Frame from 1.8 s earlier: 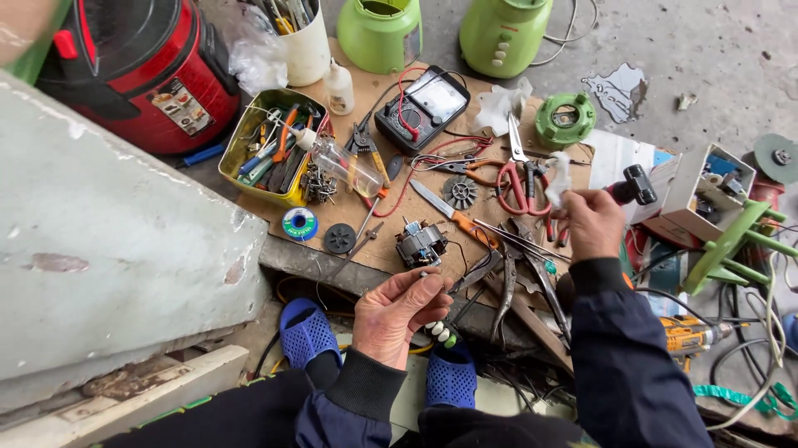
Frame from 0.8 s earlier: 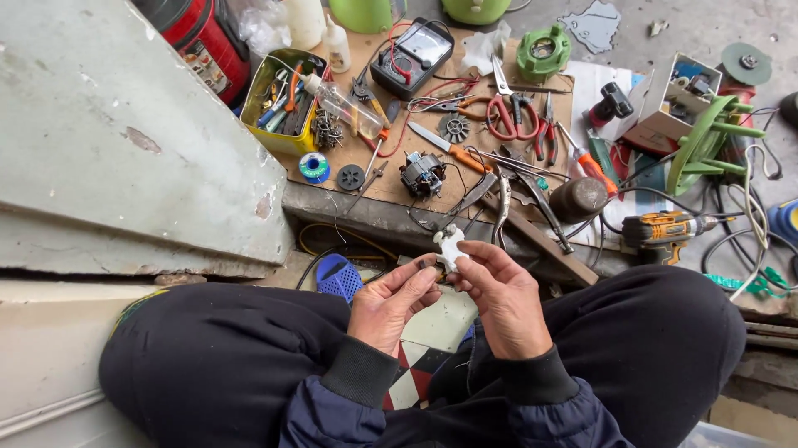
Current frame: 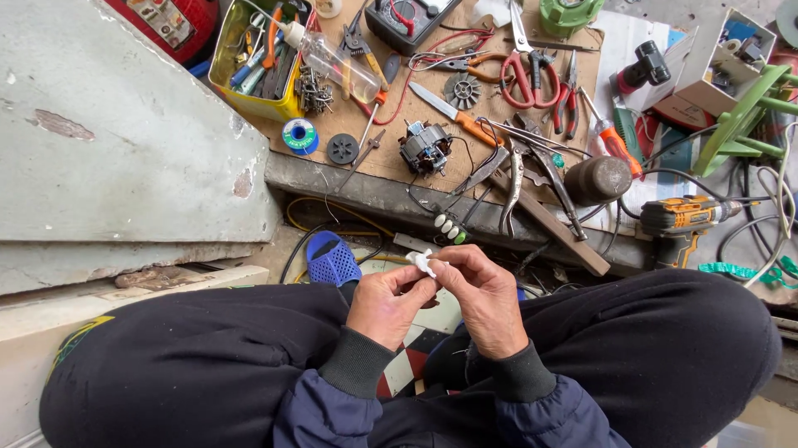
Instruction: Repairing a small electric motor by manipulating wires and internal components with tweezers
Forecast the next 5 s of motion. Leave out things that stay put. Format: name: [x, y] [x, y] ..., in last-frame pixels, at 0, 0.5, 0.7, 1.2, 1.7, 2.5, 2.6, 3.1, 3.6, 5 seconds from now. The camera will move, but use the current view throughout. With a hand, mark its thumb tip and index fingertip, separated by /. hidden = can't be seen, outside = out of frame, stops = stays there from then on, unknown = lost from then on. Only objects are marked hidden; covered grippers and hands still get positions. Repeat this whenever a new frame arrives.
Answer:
white tissue scrap: [421, 261] [450, 259] [452, 262] [439, 265] [454, 264] [449, 268] [453, 265] [436, 271] [464, 261] [449, 270]
left hand: [440, 281]/[438, 270] [439, 279]/[439, 271] [437, 279]/[438, 272] [443, 281]/[440, 272] [437, 276]/[430, 269] [448, 285]/[440, 280] [445, 283]/[437, 277] [445, 281]/[438, 272] [446, 278]/[440, 265] [443, 277]/[445, 256]
right hand: [431, 267]/[431, 259] [462, 249]/[458, 252] [464, 252]/[463, 251] [444, 257]/[444, 258] [462, 253]/[463, 254] [459, 254]/[454, 261] [466, 253]/[461, 260] [450, 256]/[437, 259] [473, 252]/[470, 247] [460, 268]/[452, 262]

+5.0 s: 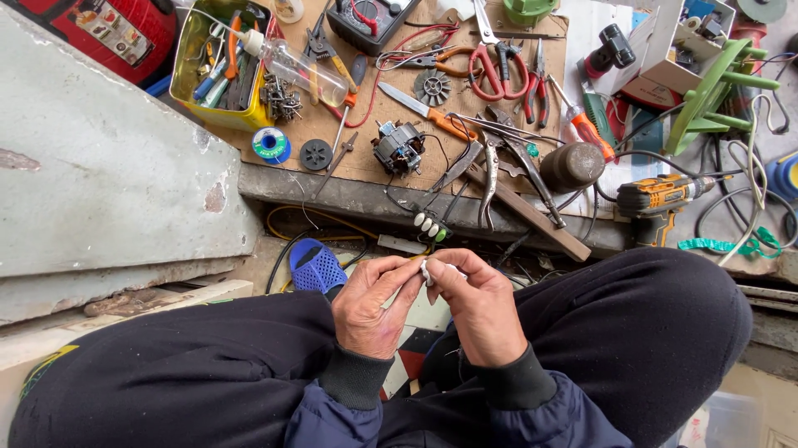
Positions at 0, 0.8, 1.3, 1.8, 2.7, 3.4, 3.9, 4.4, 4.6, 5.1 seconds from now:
white tissue scrap: [426, 273] [427, 271] [431, 269] [441, 273] [429, 273] [432, 268] [444, 272] [440, 276] [450, 275] [436, 274]
left hand: [420, 280]/[420, 259] [421, 282]/[418, 264] [423, 280]/[419, 261] [437, 286]/[433, 270] [422, 272]/[414, 259] [424, 278]/[420, 260] [422, 282]/[420, 262] [417, 281]/[416, 262] [426, 273]/[423, 268] [431, 274]/[424, 268]

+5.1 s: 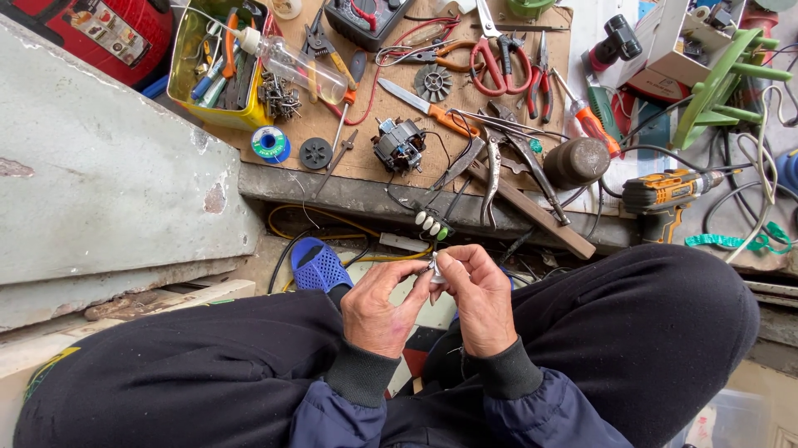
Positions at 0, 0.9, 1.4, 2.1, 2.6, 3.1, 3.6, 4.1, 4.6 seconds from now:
right hand: [446, 258]/[442, 256] [443, 258]/[444, 250] [441, 266]/[433, 254] [445, 278]/[437, 265] [449, 270]/[441, 259] [445, 271]/[436, 260] [451, 265]/[439, 259] [446, 268]/[439, 262] [438, 269]/[435, 265]

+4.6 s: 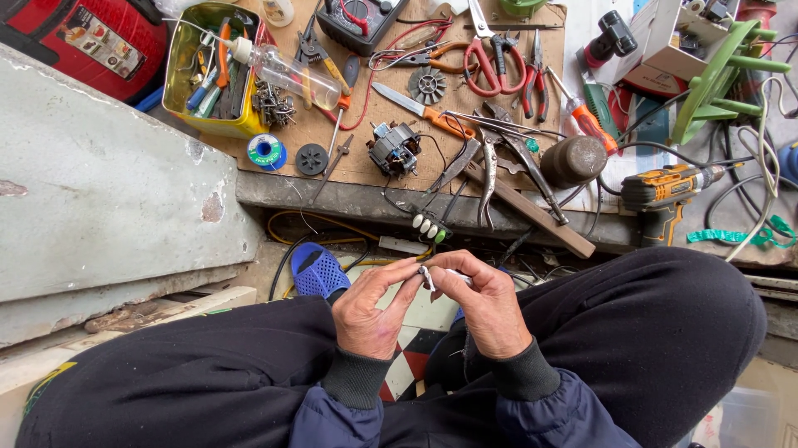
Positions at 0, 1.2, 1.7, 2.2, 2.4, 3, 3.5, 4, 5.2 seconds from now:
white tissue scrap: [439, 276] [439, 274] [447, 269] [456, 272] [456, 269] [484, 183] [509, 88] stops
tiny metal motor part: [421, 270] [422, 267] [423, 266] [422, 264] [420, 262] [416, 219] [426, 188] [437, 196] [403, 208]
left hand: [423, 274]/[420, 268] [424, 274]/[422, 261] [428, 273]/[420, 263] [424, 274]/[421, 269] [420, 280]/[418, 267] [421, 233]/[413, 226] [429, 205]/[420, 195] [435, 213]/[428, 203] [405, 233]/[397, 214]
right hand: [431, 273]/[428, 269] [435, 268]/[432, 261] [443, 263]/[446, 253] [429, 269]/[431, 263] [432, 269]/[429, 265] [475, 181]/[478, 165] [455, 187]/[427, 198] [453, 204]/[439, 206] [418, 207]/[406, 207]

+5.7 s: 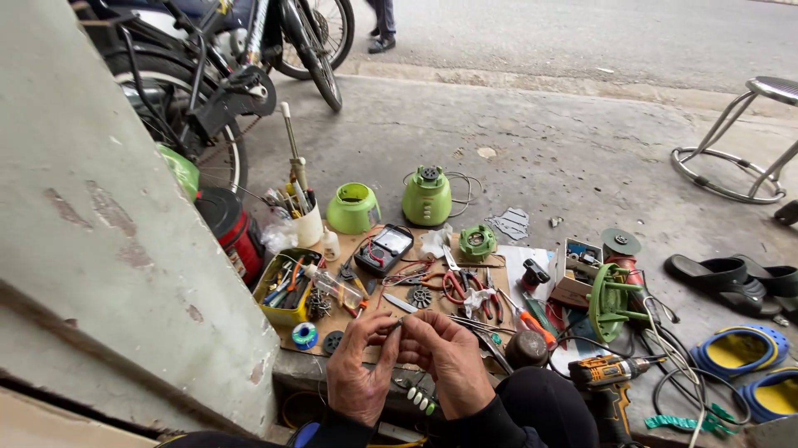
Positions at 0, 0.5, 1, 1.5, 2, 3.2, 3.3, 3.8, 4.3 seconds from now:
tiny metal motor part: [400, 320] [435, 282] [427, 296] [413, 311] [409, 317] [398, 320] [397, 321] [397, 327] [400, 327]
left hand: [402, 337]/[393, 321] [363, 263]/[353, 262] [360, 334]/[367, 347] [386, 325]/[378, 314] [391, 327]/[385, 319] [387, 335]/[384, 329] stops
right hand: [414, 322]/[405, 321] [447, 287]/[443, 283] [435, 299]/[435, 300] [418, 316]/[420, 311] [413, 323]/[416, 318] [402, 326]/[403, 318] [402, 328]/[403, 319] [401, 333]/[404, 319] [404, 333]/[404, 328]

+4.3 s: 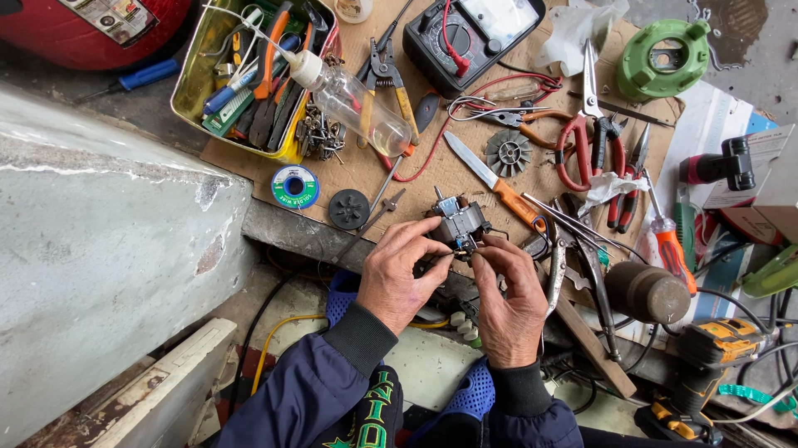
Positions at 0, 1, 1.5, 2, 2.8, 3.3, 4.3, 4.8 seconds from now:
small electric motor: [459, 224] [453, 219] [443, 217] [445, 216] [444, 217] stops
long metal tweezers: [570, 221] [570, 221] [570, 221] [558, 238] [534, 273] [555, 270] [546, 271] [547, 278]
left hand: [444, 262]/[442, 253] [461, 250]/[458, 246] [460, 251]/[451, 242] [462, 251]/[452, 241] [456, 249]/[448, 237] [453, 245]/[445, 236] stops
right hand: [474, 266]/[477, 255] [469, 249]/[474, 245] [476, 253]/[478, 244] [565, 235]/[570, 225] [499, 256]/[510, 245] [509, 256]/[516, 252] [503, 258]/[510, 253] [499, 262]/[505, 259]

